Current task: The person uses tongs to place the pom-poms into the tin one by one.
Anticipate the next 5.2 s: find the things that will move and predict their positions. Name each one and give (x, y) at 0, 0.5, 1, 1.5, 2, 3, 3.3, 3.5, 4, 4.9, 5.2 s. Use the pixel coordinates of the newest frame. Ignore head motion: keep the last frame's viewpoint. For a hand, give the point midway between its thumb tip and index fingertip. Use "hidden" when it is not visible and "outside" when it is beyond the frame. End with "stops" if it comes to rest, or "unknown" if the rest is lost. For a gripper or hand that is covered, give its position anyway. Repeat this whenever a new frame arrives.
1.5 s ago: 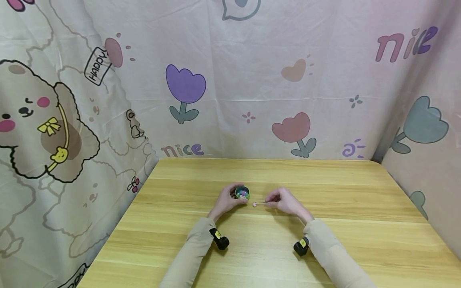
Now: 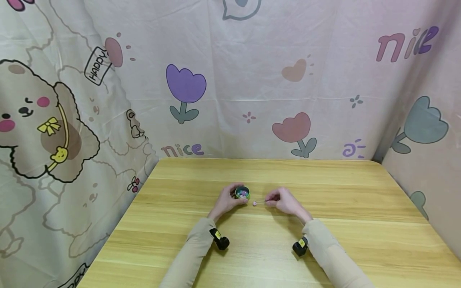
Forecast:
small clear tongs: (262, 201) (262, 199) (261, 197) (259, 194) (257, 192) (255, 191) (258, 192) (262, 192) (272, 191) (282, 194) (282, 196)
small pale pink pom-pom: (254, 203) (253, 201) (253, 197) (251, 194) (248, 191) hidden hidden hidden hidden hidden hidden
right hand: (262, 206) (263, 204) (262, 201) (259, 198) (257, 195) (255, 194) (259, 196) (262, 196) (271, 196) (283, 198) (283, 200)

